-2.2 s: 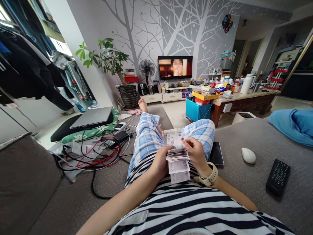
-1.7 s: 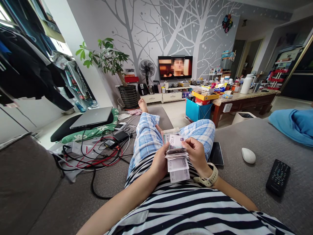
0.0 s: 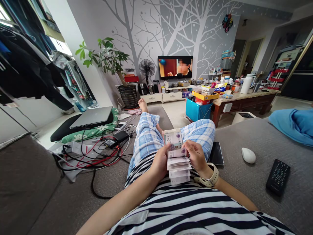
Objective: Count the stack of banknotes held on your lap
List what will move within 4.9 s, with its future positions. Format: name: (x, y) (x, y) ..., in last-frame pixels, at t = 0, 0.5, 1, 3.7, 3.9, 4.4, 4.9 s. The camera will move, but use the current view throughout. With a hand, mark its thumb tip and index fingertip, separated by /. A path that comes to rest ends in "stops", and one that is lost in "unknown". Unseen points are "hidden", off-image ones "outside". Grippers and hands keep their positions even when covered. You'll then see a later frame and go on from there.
right hand: (185, 143)/(184, 154) (182, 141)/(186, 148) (184, 141)/(188, 149) (184, 143)/(184, 150) (184, 143)/(183, 150) (185, 144)/(182, 153) (180, 145)/(184, 147)

